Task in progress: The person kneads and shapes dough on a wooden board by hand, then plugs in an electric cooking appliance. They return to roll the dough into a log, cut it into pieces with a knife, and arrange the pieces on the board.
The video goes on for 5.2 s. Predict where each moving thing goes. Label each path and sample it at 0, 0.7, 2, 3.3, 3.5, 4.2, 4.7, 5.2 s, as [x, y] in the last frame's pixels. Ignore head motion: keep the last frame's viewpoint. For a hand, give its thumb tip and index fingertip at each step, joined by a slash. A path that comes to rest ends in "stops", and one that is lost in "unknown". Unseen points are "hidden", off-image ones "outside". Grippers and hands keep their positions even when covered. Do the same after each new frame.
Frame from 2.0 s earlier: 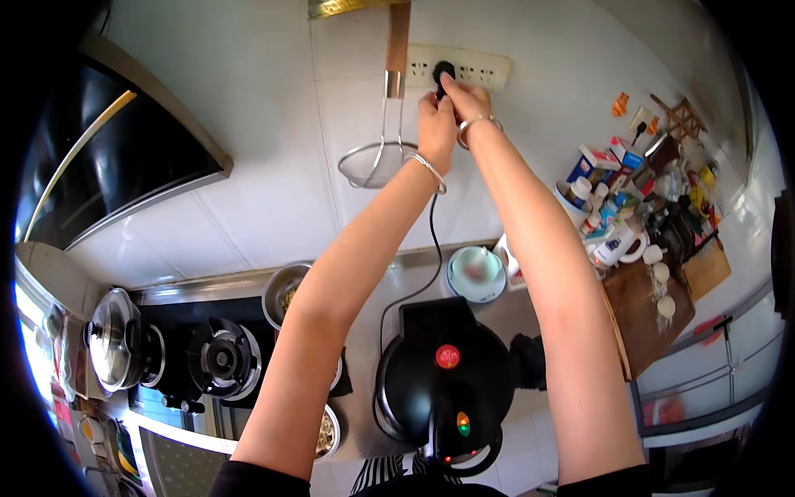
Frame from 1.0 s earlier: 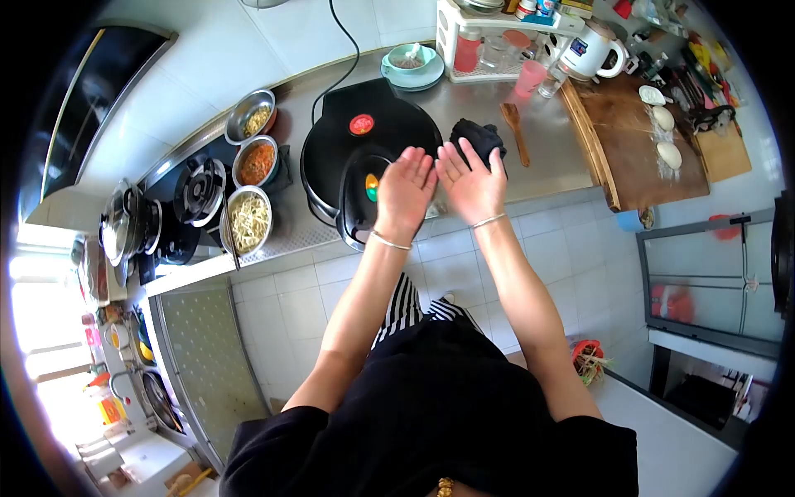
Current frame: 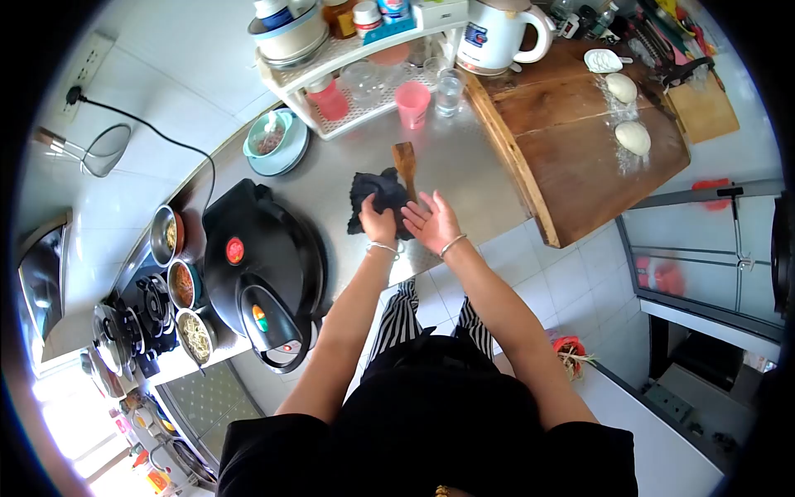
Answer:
white dough piece: [632, 138] [632, 138] [644, 141] [642, 140] [646, 146] [649, 141] [645, 132] [650, 128]
dark cleaning cloth: [378, 201] [481, 170] [473, 173] stops
left hand: [383, 209]/[369, 194] [525, 177]/[511, 164] [651, 148]/[637, 129] [639, 114]/[634, 119] [644, 146]/[640, 138] [645, 120]/[642, 119] [642, 105]/[636, 109] [654, 119]/[653, 115]
right hand: [438, 189]/[421, 193] [584, 166]/[561, 165] [648, 138]/[643, 123] [642, 115]/[638, 114] [648, 147]/[646, 140] [647, 122]/[645, 115] [645, 103]/[643, 100] [655, 116]/[652, 112]

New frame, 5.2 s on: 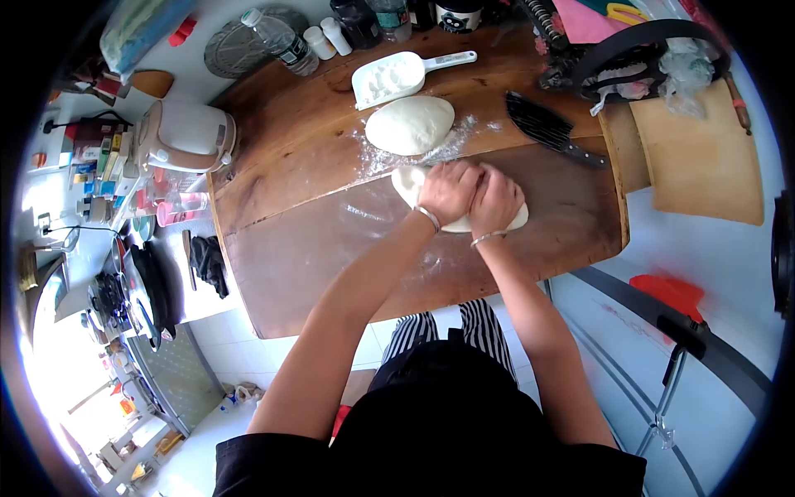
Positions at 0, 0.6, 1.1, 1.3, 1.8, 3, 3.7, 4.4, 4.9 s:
white dough piece: [461, 201] [416, 263] [413, 237] [403, 278] [402, 226] [424, 235] [411, 251] [404, 261] [367, 268]
left hand: [477, 184]/[476, 175] [414, 230]/[413, 221] [408, 195]/[404, 193] [385, 264]/[383, 259] [376, 188]/[377, 188] [429, 190]/[429, 181] [399, 222]/[397, 220] [372, 286]/[362, 259] [313, 283]/[303, 269]
right hand: [483, 177]/[483, 166] [421, 227]/[422, 218] [411, 188]/[411, 184] [389, 271]/[384, 263] [387, 183]/[386, 178] [438, 190]/[441, 181] [405, 222]/[401, 211] [383, 250]/[386, 246] [360, 245]/[361, 245]

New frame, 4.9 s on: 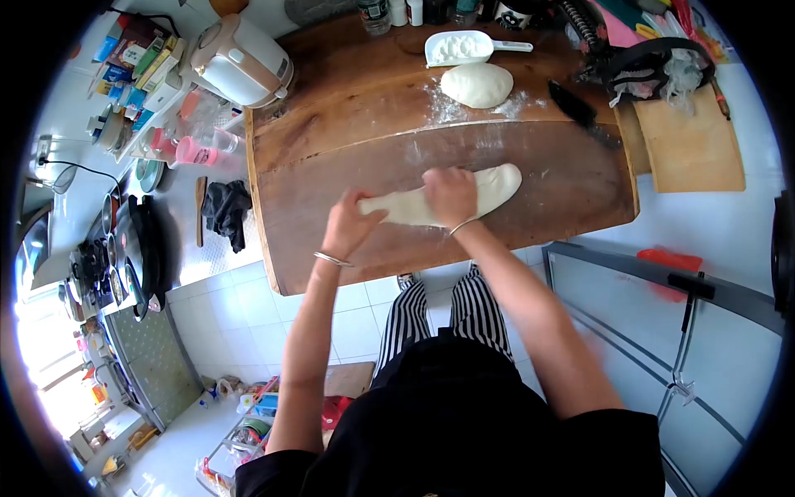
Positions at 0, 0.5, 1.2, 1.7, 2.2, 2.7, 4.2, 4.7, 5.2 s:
white dough piece: [440, 200] [473, 192] [442, 195] [443, 204] [440, 179] [439, 192] [509, 199] [529, 167] [542, 188]
left hand: [383, 210]/[371, 197] [457, 179]/[444, 170] [374, 175]/[389, 165] [435, 173]/[430, 173] [429, 131]/[421, 144] [434, 165]/[432, 170] [490, 178]/[486, 179] [521, 133]/[514, 134] [557, 178]/[552, 171]
right hand: [431, 180]/[431, 180] [511, 171]/[516, 158] [432, 190]/[436, 185] [439, 167]/[441, 166] [434, 130]/[440, 134] [440, 171]/[438, 163] [492, 173]/[497, 175] [526, 134]/[528, 133] [558, 180]/[555, 168]

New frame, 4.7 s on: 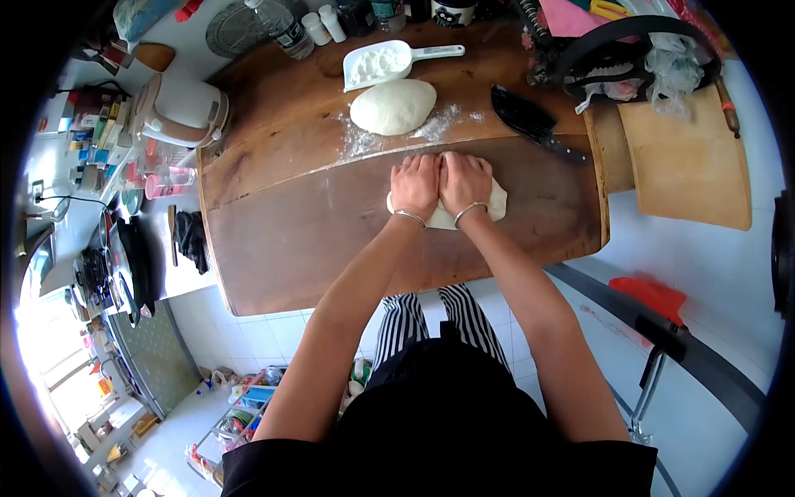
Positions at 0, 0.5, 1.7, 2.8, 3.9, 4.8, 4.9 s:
white dough piece: [446, 203] [450, 233] [438, 194] [376, 243] [356, 221] [342, 219] [346, 223]
left hand: [437, 163]/[431, 163] [470, 220]/[465, 211] [434, 153]/[426, 165] [394, 230]/[389, 223] [342, 205]/[341, 203] [318, 177]/[319, 183] [328, 191]/[327, 194]
right hand: [442, 164]/[445, 162] [472, 222]/[470, 207] [438, 157]/[437, 152] [398, 228]/[394, 213] [342, 210]/[343, 202] [325, 173]/[328, 167] [336, 178]/[340, 173]

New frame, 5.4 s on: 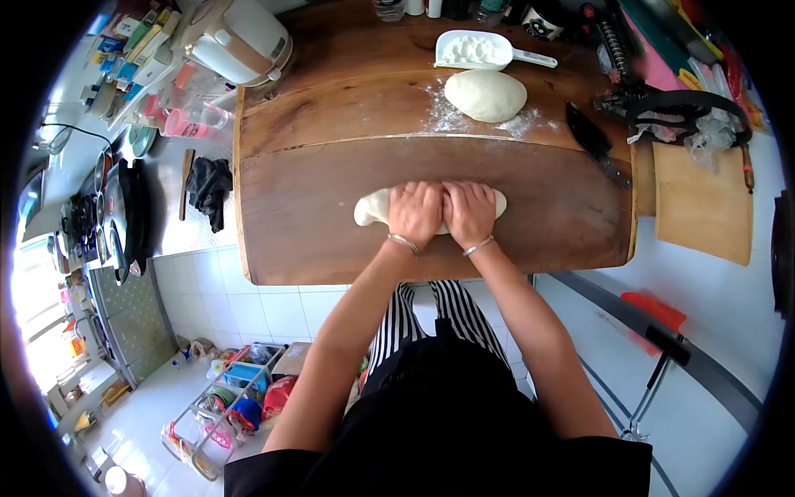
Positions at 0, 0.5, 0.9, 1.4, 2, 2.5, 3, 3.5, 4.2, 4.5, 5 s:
white dough piece: [430, 207] [433, 223] [417, 187] [417, 207] [418, 232] [430, 221] [434, 187] [430, 178] [423, 216] [422, 218] [432, 241]
left hand: [439, 197]/[439, 191] [439, 229]/[428, 194] [417, 162]/[404, 131] [416, 208]/[408, 176] [406, 259]/[404, 226] [459, 227]/[448, 188] [435, 146]/[424, 117] [414, 139]/[396, 114] [408, 216]/[404, 186] [406, 218]/[397, 183] [409, 259]/[401, 229]
right hand: [446, 194]/[448, 184] [426, 226]/[435, 203] [405, 162]/[416, 141] [420, 210]/[436, 177] [405, 238]/[417, 210] [428, 236]/[445, 199] [450, 167]/[461, 143] [459, 148]/[470, 126] [389, 203]/[400, 175] [401, 215]/[410, 183] [440, 269]/[442, 237]

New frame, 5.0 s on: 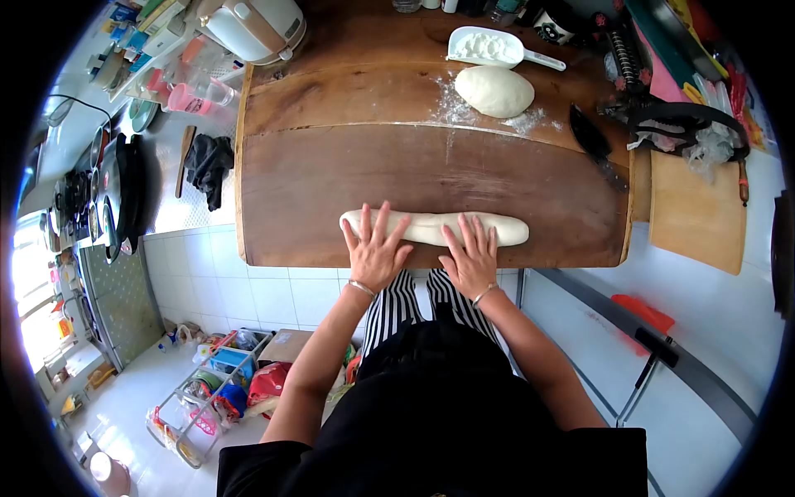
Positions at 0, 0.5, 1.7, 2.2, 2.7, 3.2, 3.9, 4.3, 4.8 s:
white dough piece: [434, 229] [453, 215] [445, 186] [443, 202] [447, 201] [439, 217] [439, 224] [476, 200] [482, 160]
left hand: [410, 245]/[404, 215] [473, 239]/[467, 204] [441, 203]/[446, 171] [437, 232]/[445, 200] [438, 224]/[442, 191] [440, 262]/[449, 225] [392, 240]/[404, 214] [430, 203]/[440, 174] [481, 147]/[473, 131]
right hand: [440, 257]/[445, 225] [478, 235]/[490, 202] [449, 206]/[455, 174] [507, 54]/[498, 37] [471, 56]/[467, 54] [547, 143]/[546, 145] [476, 243]/[478, 207] [519, 218]/[520, 195] [502, 152]/[509, 139]

